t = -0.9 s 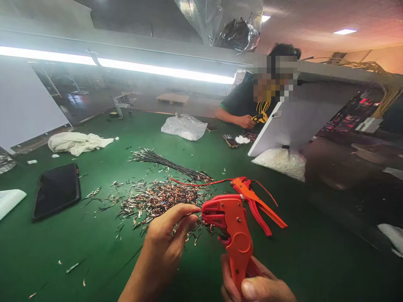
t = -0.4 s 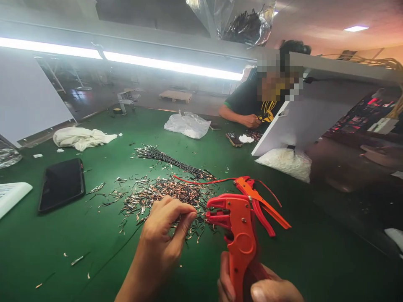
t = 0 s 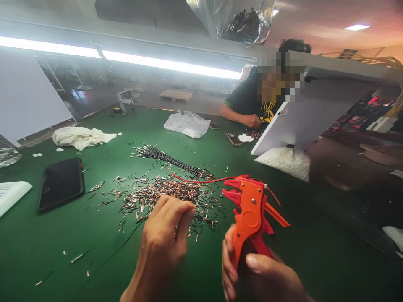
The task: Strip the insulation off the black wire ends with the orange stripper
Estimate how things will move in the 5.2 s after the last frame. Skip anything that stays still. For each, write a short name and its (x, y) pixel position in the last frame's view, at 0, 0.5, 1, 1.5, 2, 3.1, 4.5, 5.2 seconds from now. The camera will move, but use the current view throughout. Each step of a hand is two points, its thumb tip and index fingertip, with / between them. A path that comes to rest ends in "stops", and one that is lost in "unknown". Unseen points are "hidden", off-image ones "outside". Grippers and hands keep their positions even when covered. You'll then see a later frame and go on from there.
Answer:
orange wire stripper: (249, 216) (243, 217) (242, 225) (255, 206) (242, 216) (243, 223) (258, 212) (249, 229)
thin black wire: (123, 247) (146, 246) (140, 235) (191, 258) (250, 285) (160, 252) (148, 223) (141, 207)
left hand: (187, 209)/(195, 213) (201, 217)/(210, 218) (215, 218)/(219, 221) (230, 258)/(244, 271) (244, 272)/(236, 287) (219, 220)/(226, 223) (229, 237)/(229, 242) (191, 204)/(181, 204)
right hand: (249, 260)/(232, 255) (247, 265)/(229, 251) (245, 285)/(223, 259) (250, 257)/(234, 222) (248, 285)/(216, 239) (235, 256)/(219, 256) (238, 239)/(234, 234) outside/(233, 265)

